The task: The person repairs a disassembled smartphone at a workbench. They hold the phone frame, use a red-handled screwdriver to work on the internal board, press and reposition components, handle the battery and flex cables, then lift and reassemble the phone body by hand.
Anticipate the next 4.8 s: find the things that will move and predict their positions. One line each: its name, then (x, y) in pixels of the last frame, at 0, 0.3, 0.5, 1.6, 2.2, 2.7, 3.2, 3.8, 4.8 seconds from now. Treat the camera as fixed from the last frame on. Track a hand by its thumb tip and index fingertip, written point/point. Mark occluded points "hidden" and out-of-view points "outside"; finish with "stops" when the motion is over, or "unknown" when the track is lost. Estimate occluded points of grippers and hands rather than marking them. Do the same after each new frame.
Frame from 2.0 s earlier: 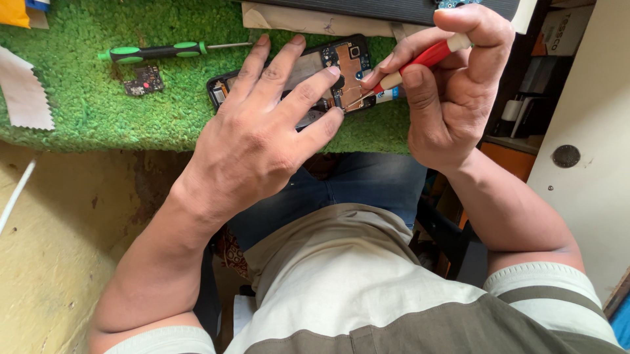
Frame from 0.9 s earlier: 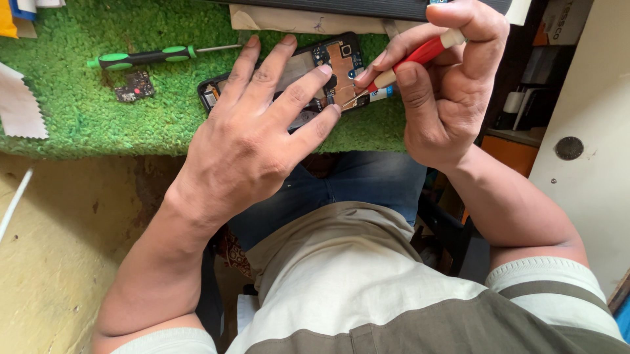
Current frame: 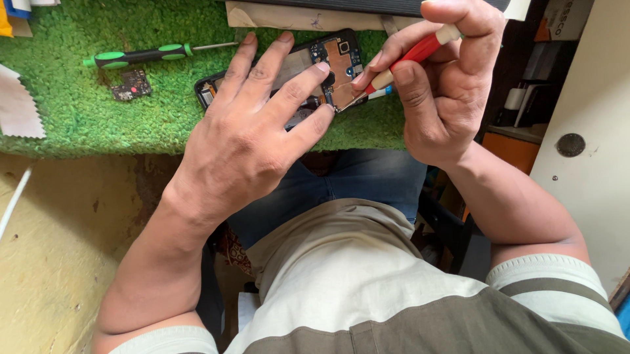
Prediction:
red-handled screwdriver: (404, 63) (403, 67) (401, 67) (406, 67) (402, 69) (398, 71) (394, 101) (389, 106) (387, 102)
right hand: (402, 70)/(438, 17) (399, 75)/(436, 23) (397, 79)/(434, 24) (403, 73)/(443, 17) (400, 76)/(438, 24) (395, 80)/(432, 25) (387, 108)/(422, 69) (386, 116)/(416, 80) (384, 111)/(416, 73)

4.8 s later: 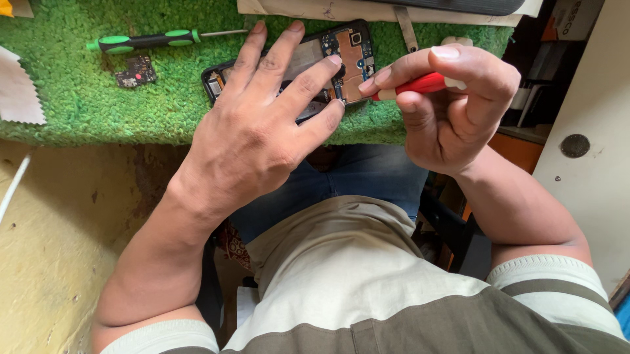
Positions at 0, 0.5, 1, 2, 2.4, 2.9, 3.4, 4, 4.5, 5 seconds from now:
red-handled screwdriver: (409, 88) (397, 108) (378, 121) (370, 125) (375, 127) (375, 124) (422, 89) (477, 47) (425, 50) (404, 42)
left hand: (313, 123)/(325, 105) (313, 123)/(325, 105) (312, 125)/(326, 104) (310, 124)/(327, 108) (310, 124)/(325, 109) (313, 120)/(330, 101) (311, 116)/(328, 94) (327, 126)/(333, 83) unknown
right hand: (405, 99)/(443, 57) (391, 115)/(416, 87) (370, 130)/(378, 114) (364, 153)/(375, 131) (366, 142)/(379, 134) (367, 139)/(385, 123) (358, 135)/(368, 131) (479, 47)/(496, 22) (432, 55)/(425, 36) (404, 61)/(412, 37)

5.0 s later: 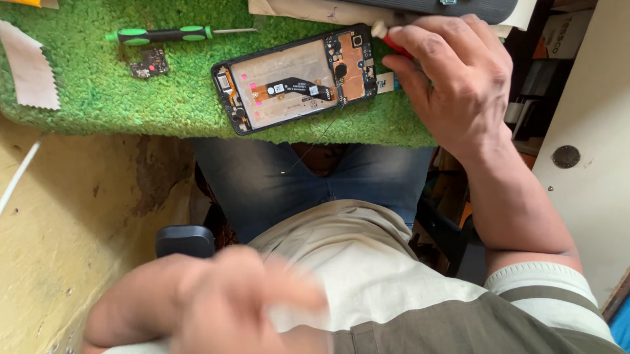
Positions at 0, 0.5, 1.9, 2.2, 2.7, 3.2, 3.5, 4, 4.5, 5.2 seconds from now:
opened smartphone frame: (295, 80) (317, 72) (340, 130) (343, 134) (330, 145) (325, 150) (328, 138) (325, 136) (323, 126) (321, 134)
left hand: (356, 304)/(382, 321) (316, 126)/(323, 65) (330, 148)/(345, 125) (332, 150)/(350, 123) (335, 154)/(350, 130) (327, 189)/(353, 143) (341, 185)/(387, 162) (329, 168)/(363, 153) (334, 160)/(362, 139) (331, 170)/(365, 145)
right hand: (397, 63)/(403, 39) (357, 108)/(371, 49) (365, 165)/(370, 142) (373, 169)/(375, 144) (387, 169)/(377, 146) (378, 166)/(373, 144) (382, 162)/(378, 138) (379, 148)/(377, 125) (393, 145)/(385, 117) (391, 141)/(385, 119)

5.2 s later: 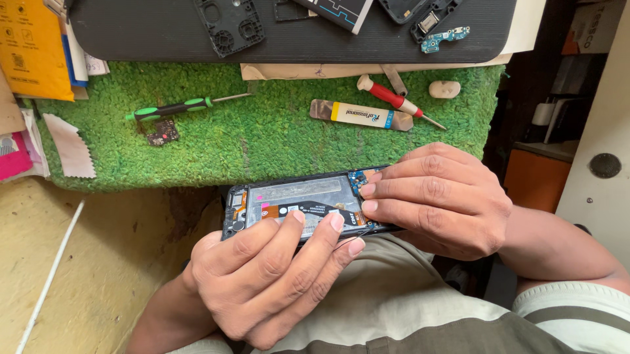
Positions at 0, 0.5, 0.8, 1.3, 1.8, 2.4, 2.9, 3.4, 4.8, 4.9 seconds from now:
opened smartphone frame: (317, 206) (309, 206) (310, 208) (331, 207) (330, 203) (331, 192) (332, 198) (327, 194) (327, 196) (324, 199)
left hand: (322, 252)/(350, 230) (316, 253)/(343, 226) (325, 252)/(346, 230) (327, 257)/(328, 161) (339, 204)/(331, 159) (338, 204)/(308, 160) (341, 203)/(312, 173) (335, 201)/(304, 168) (329, 208)/(302, 158) (324, 212)/(295, 162)
right hand: (382, 209)/(372, 196) (373, 205)/(364, 194) (372, 206)/(367, 194) (380, 197)/(376, 212) (401, 165)/(377, 164) (357, 185)/(362, 178) (360, 192)/(366, 180) (352, 193)/(358, 193) (356, 188)/(363, 178) (350, 182)/(353, 176)

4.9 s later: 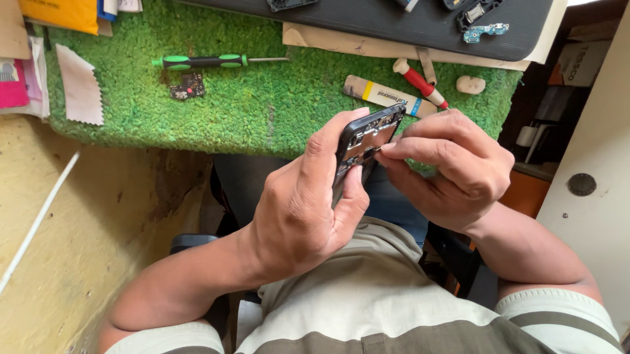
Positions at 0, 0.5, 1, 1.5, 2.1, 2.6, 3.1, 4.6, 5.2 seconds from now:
opened smartphone frame: (360, 159) (358, 176) (351, 175) (347, 161) (352, 163) (349, 164) (352, 161) (383, 179) (369, 149)
left hand: (360, 172)/(351, 107) (357, 191)/(342, 103) (356, 182)/(324, 97) (354, 162)/(328, 76) (361, 167)/(334, 83) (358, 169)/(331, 82) (361, 172)/(338, 86) (353, 214)/(414, 182) (339, 175)/(385, 148)
right hand: (380, 151)/(390, 141) (380, 156)/(387, 145) (372, 148)/(374, 142) (365, 138)/(364, 126) (365, 144)/(372, 131) (364, 143)/(364, 133) (365, 142)/(367, 131) (417, 184)/(423, 169) (412, 152)/(404, 144)

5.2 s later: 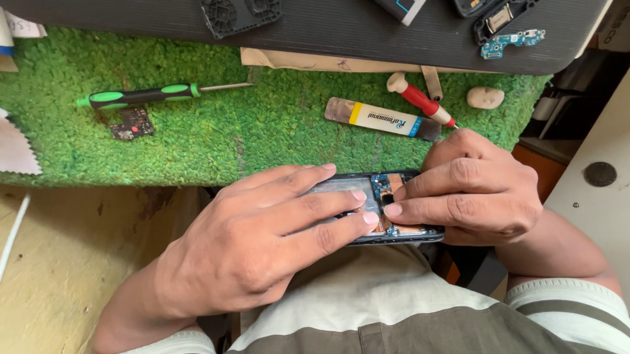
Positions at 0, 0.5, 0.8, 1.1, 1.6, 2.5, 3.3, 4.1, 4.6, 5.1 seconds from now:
opened smartphone frame: (349, 208) (348, 211) (346, 215) (345, 219) (343, 214) (348, 209) (362, 214) (350, 192) (343, 193) (339, 202)
left hand: (315, 243)/(366, 218) (313, 246)/(367, 217) (318, 250)/(372, 218) (328, 263)/(373, 221) (343, 261)/(392, 226) (309, 245)/(373, 218) (378, 224)/(364, 173) (361, 204)/(325, 172) (350, 201)/(318, 166) (347, 209)/(315, 182)
right hand: (401, 202)/(390, 202) (397, 218)/(390, 206) (386, 222)/(387, 211) (397, 222)/(389, 213) (401, 219)/(396, 200) (400, 216)/(394, 197) (410, 175)/(404, 177) (381, 201)/(393, 186) (383, 185)/(399, 178) (381, 193)/(440, 159)

